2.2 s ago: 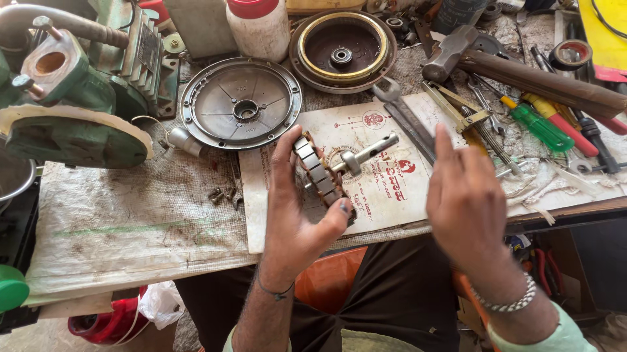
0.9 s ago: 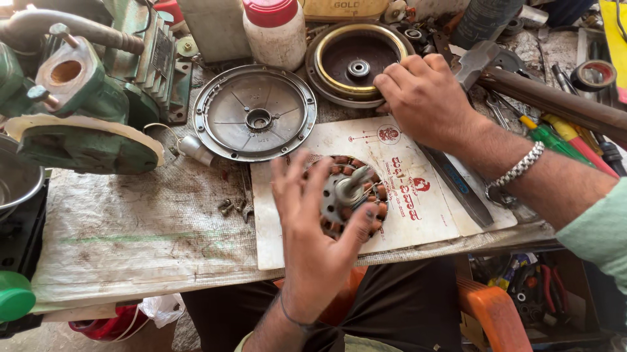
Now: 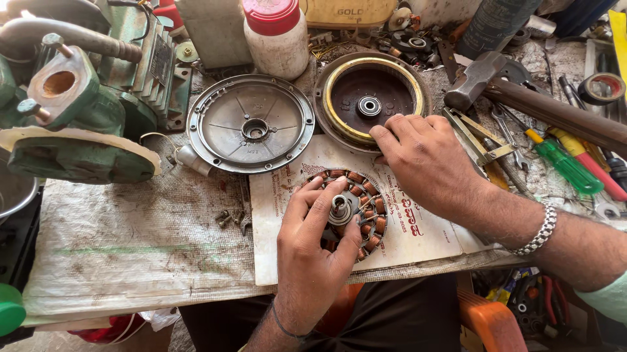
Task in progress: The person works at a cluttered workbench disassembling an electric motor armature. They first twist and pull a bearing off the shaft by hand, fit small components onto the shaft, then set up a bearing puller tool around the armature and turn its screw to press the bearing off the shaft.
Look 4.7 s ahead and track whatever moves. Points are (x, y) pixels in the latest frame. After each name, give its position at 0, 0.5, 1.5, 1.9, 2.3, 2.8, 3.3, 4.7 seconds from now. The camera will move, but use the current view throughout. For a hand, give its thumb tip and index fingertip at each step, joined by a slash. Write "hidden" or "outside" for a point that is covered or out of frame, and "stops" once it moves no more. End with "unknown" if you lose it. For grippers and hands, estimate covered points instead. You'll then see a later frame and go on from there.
copper-wound armature with shaft: (342, 213) (347, 214) (356, 215) (360, 216) (349, 212) (351, 215) (349, 221) (348, 223)
brown motor housing with brass ring: (371, 102) (372, 100) (363, 79) stops
left hand: (351, 221)/(341, 179) (357, 229)/(354, 184) (367, 229)/(364, 187) (367, 229)/(368, 187) (364, 226)/(358, 182) (367, 224)/(361, 191) (368, 233)/(359, 208) (368, 234)/(357, 209)
right hand: (388, 157)/(379, 130) (391, 150)/(380, 124) (410, 217)/(416, 173) (377, 250)/(383, 210) (353, 221)/(362, 196) (372, 210)/(373, 184) (365, 225)/(375, 202) (363, 227)/(371, 196)

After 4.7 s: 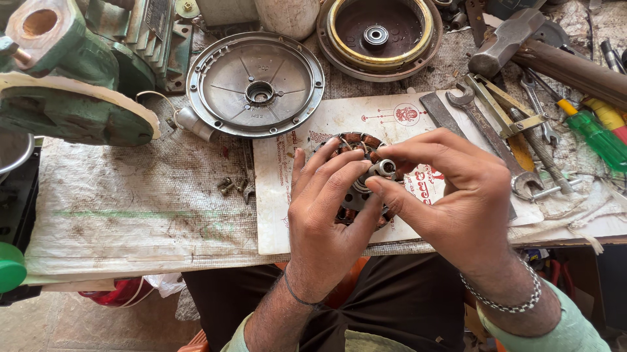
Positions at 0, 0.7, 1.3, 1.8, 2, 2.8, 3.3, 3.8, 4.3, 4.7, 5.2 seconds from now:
left hand: (379, 194)/(368, 165) (375, 196)/(369, 163) (403, 217)/(344, 135) (392, 223)/(349, 135) (392, 224)/(358, 135) (391, 229)/(367, 138) (394, 233)/(341, 130) (399, 235)/(334, 129) (394, 232)/(335, 130) (390, 233)/(339, 130) (401, 243)/(330, 126)
right hand: (375, 183)/(385, 148) (373, 186)/(381, 149) (379, 185)/(389, 155) (376, 183)/(380, 150) (391, 178)/(396, 147) (379, 185)/(383, 155) (389, 186)/(396, 147) (381, 188)/(386, 153) (372, 188)/(374, 154) (371, 187)/(371, 157) (375, 187)/(387, 159)

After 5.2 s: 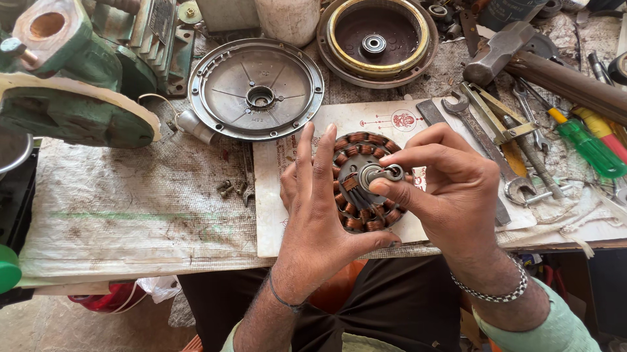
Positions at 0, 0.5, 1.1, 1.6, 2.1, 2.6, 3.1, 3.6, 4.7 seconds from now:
copper-wound armature with shaft: (368, 181) (371, 184) (370, 183) (370, 187) (370, 187) (372, 187) (371, 187) (372, 188) (368, 197)
left hand: (400, 245)/(331, 130) (395, 239)/(330, 131) (384, 231)/(330, 132) (386, 232)/(329, 135) (380, 232)/(328, 135) (382, 232)/(330, 136) (382, 235)/(330, 138) (381, 235)/(330, 140) (243, 201)/(250, 183)
right hand: (374, 190)/(386, 162) (403, 179)/(400, 151) (394, 186)/(391, 148) (382, 188)/(378, 162) (385, 182)/(384, 159) (396, 181)/(398, 154) (391, 187)/(391, 154) (388, 184)/(385, 159) (399, 193)/(402, 164)

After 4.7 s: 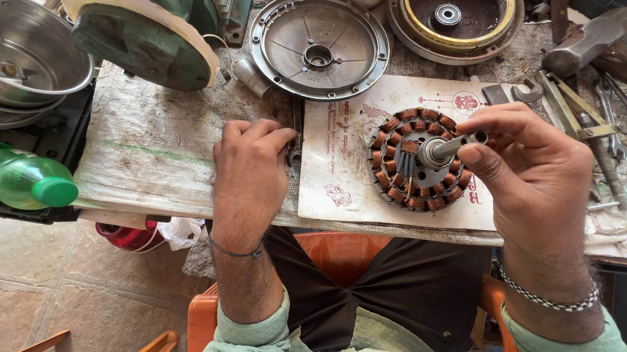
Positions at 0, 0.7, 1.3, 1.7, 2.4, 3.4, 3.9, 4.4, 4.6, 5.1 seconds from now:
copper-wound armature with shaft: (422, 158) (427, 157) (448, 165) (439, 159) (441, 161) (440, 160) (440, 165) (442, 172) (443, 168) (438, 166)
short metal bolt: hidden (342, 138) (503, 153) (483, 120) (491, 136) (491, 137) (490, 144) (486, 150) (488, 147) (483, 149)
left hand: (282, 151)/(292, 133) (335, 141)/(343, 121) (471, 169)/(496, 136) (454, 146)/(466, 114) (462, 158)/(479, 126) (458, 160)/(481, 125) (460, 164)/(483, 129) (452, 166)/(482, 132) (459, 160)/(482, 130) (458, 163)/(481, 131)
right hand: (461, 156)/(467, 127) (456, 153)/(473, 114) (496, 154)/(523, 141) (480, 129)/(504, 114) (492, 146)/(507, 130) (491, 147)/(509, 132) (490, 159)/(506, 143) (482, 164)/(499, 140) (479, 161)/(503, 123) (477, 157)/(495, 132)

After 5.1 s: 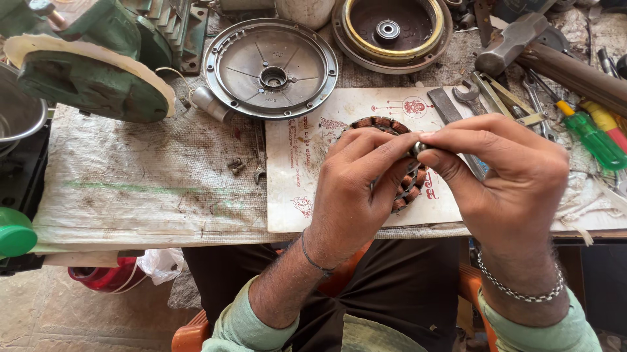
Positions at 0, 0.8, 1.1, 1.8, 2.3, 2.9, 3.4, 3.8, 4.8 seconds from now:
copper-wound armature with shaft: (391, 166) (392, 164) (393, 162) (390, 161) (394, 153) (394, 153) (396, 157) stops
short metal bolt: (419, 148) (417, 147) (419, 143) (425, 151) (418, 171) (409, 184) (279, 150) (231, 167) hidden
left hand: (406, 162)/(419, 131) (405, 159)/(413, 134) (403, 159)/(415, 130) (407, 163)/(416, 125) (410, 172)/(414, 155) (405, 191)/(408, 170) (276, 158)/(270, 144) (228, 169)/(225, 157) (237, 150)/(248, 142)
right hand: (419, 155)/(429, 131) (419, 142)/(430, 133) (420, 138)/(430, 133) (424, 157)/(438, 142) (423, 178)/(432, 155) (427, 193)/(422, 174) (421, 157)/(421, 124) (423, 156)/(425, 129) (428, 155)/(438, 124)

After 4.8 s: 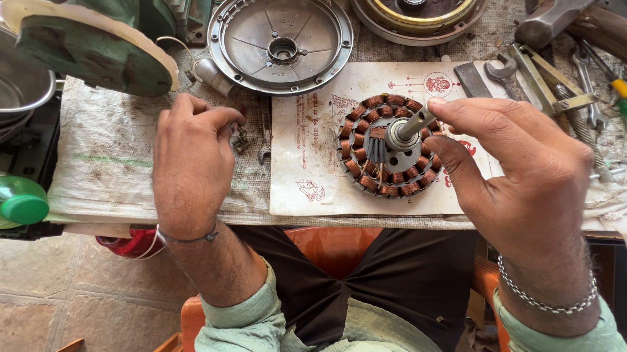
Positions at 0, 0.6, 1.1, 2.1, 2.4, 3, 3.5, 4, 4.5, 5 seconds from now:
left hand: (229, 127)/(241, 119) (223, 123)/(225, 119) (222, 125)/(223, 119) (230, 132)/(236, 119) (222, 124)/(228, 100) (235, 141)/(248, 129) (237, 137)/(248, 126) (229, 129)/(238, 110) (225, 139)/(235, 125) (226, 143)/(232, 126)

